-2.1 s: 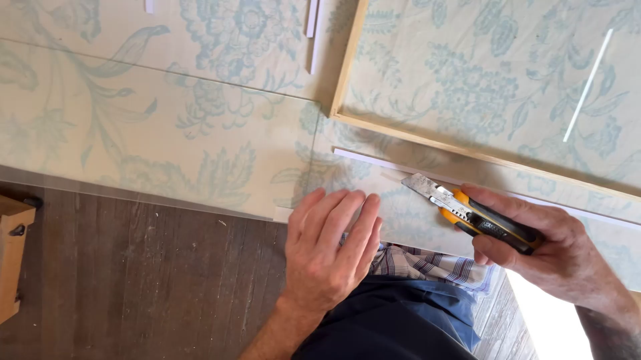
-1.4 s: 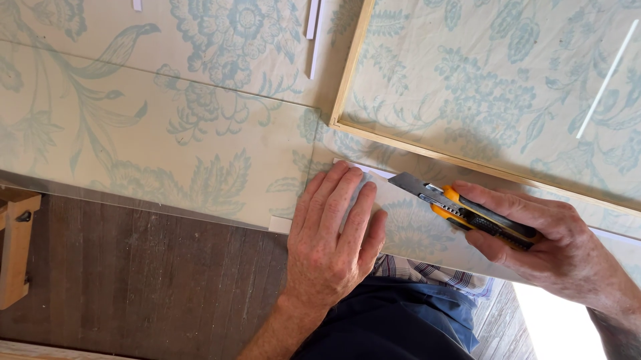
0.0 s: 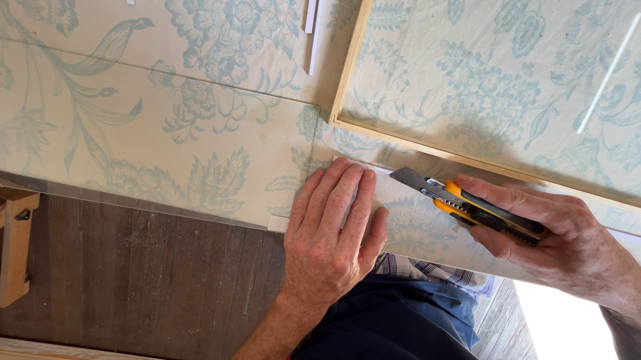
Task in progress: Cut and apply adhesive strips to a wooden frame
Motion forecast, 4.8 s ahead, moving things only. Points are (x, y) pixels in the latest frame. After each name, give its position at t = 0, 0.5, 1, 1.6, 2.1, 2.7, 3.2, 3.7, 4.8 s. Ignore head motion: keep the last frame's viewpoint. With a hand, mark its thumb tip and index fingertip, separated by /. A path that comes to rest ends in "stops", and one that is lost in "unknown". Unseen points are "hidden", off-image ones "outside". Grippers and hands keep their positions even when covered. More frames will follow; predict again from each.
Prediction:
yellow and black utility knife: (468, 207) (467, 207) (466, 208) (466, 208) (465, 209) (481, 211) (480, 213) (371, 249) (363, 246)
left hand: (382, 206)/(371, 175) (384, 205)/(373, 173) (382, 205)/(375, 171) (381, 203)/(378, 171) (382, 204)/(384, 172) (392, 198)/(389, 166) (409, 231)/(371, 173) (304, 241)/(288, 236) (300, 238)/(284, 229)
right hand: (479, 239)/(465, 181) (477, 240)/(463, 179) (475, 241)/(460, 179) (476, 240)/(461, 179) (476, 243)/(460, 182) (485, 239)/(481, 184) (484, 241)/(478, 183) (379, 278)/(356, 222) (371, 278)/(349, 221)

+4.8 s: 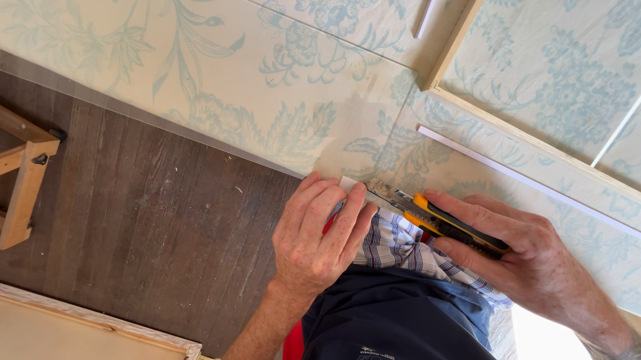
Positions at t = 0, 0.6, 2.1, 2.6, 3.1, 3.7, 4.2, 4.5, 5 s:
yellow and black utility knife: (436, 219) (438, 221) outside outside outside outside outside stops
small white adhesive piece: hidden (352, 183) outside outside outside outside outside stops
left hand: (374, 201)/(363, 188) (374, 209)/(368, 196) outside outside outside outside outside outside outside
right hand: (439, 253)/(426, 192) (443, 251)/(433, 196) outside unknown

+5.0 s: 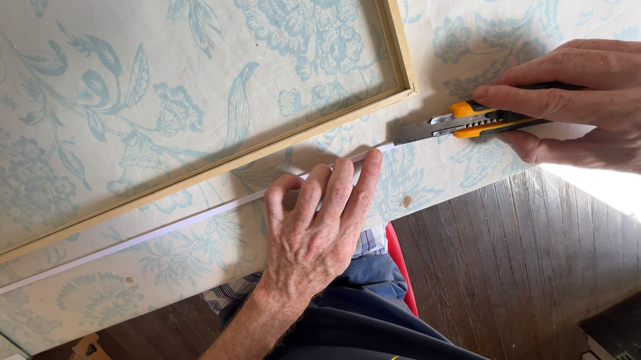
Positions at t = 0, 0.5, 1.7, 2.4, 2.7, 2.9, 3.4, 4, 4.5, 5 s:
yellow and black utility knife: (476, 120) (478, 120) hidden (60, 349) (58, 349) (57, 350) (56, 352) (51, 355) (48, 359) outside
left hand: (358, 187)/(372, 152) (355, 185)/(372, 150) (291, 293)/(291, 283) outside outside outside outside outside outside outside

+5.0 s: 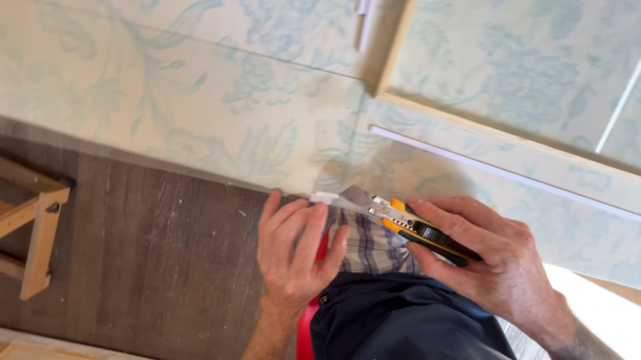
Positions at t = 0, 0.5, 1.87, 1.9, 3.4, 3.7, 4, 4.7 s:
yellow and black utility knife: (411, 226) (602, 254) (584, 228) stops
small white adhesive piece: (327, 195) (533, 189) (501, 175) (502, 175) (514, 175) (514, 176) (513, 176) (500, 172)
left hand: (347, 226)/(324, 209) (513, 248)/(513, 218) (520, 224)/(514, 190) (521, 224)/(514, 190) (516, 222)/(517, 177) (516, 222)/(517, 178) (514, 221)/(517, 178) (513, 225)/(512, 176)
right hand: (413, 247)/(415, 204) (590, 274)/(613, 234) (574, 250)/(594, 207) (574, 249)/(594, 207) (579, 251)/(594, 206) stops

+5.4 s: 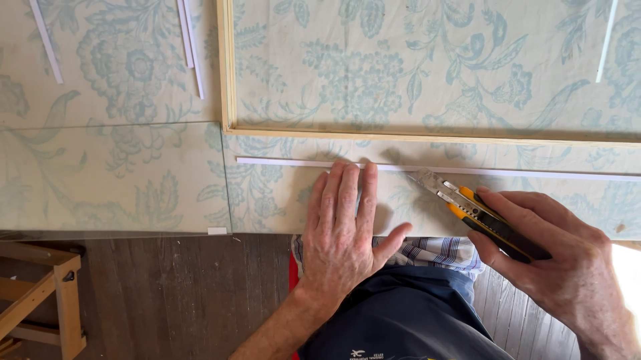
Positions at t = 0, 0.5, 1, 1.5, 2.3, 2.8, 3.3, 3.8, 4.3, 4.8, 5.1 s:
yellow and black utility knife: (475, 213) (415, 240) (260, 250) (256, 248) (250, 252) (244, 255) (470, 242) (635, 234) (605, 216) (606, 212) (603, 210)
small white adhesive piece: hidden hidden hidden hidden (199, 237) (189, 239) (388, 210) (546, 190) (502, 175) stops
left hand: (412, 226)/(371, 166) (335, 243)/(330, 228) (229, 255)/(213, 248) (225, 255)/(210, 244) (225, 257)/(203, 239) (230, 255)/(197, 242) (360, 259)/(347, 242) (512, 243)/(517, 218) (509, 229)/(507, 196) (508, 229)/(501, 190) (507, 230)/(506, 196)
right hand: (474, 240)/(484, 192) (425, 259)/(428, 211) (293, 258)/(271, 225) (287, 255)/(267, 226) (283, 263)/(259, 229) (277, 266)/(253, 228) (467, 265)/(468, 221) (622, 265)/(639, 214) (582, 246)/(601, 202) (589, 240)/(602, 197) (591, 231)/(603, 193)

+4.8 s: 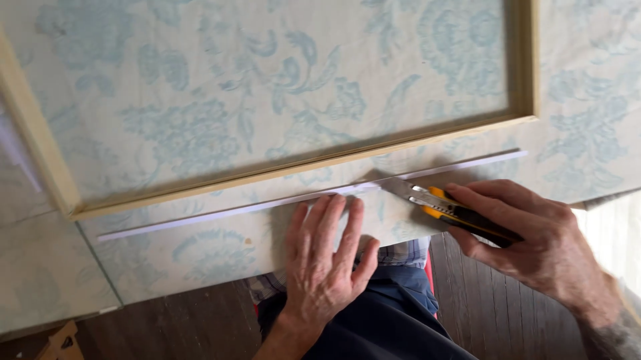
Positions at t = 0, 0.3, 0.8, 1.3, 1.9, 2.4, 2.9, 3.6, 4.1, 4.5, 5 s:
yellow and black utility knife: (449, 210) (452, 206) (453, 206) (451, 206) (451, 205) (452, 205) (465, 204) (631, 148) (600, 130) stops
left hand: (377, 239)/(359, 203) (375, 241)/(362, 210) (372, 237)/(367, 205) (369, 236)/(369, 198) (371, 235)/(369, 190) (372, 235)/(371, 187) (382, 230)/(378, 185) (393, 234)/(366, 191) (379, 232)/(359, 199) (334, 208)/(343, 204) (328, 217)/(342, 207)
right hand: (456, 233)/(452, 190) (456, 224)/(455, 184) (456, 231)/(457, 187) (458, 230)/(453, 187) (459, 231)/(453, 186) (459, 231)/(454, 185) (471, 228)/(472, 186) (614, 172)/outside (563, 168)/(569, 150) (389, 197)/(411, 205) (358, 200)/(373, 201)

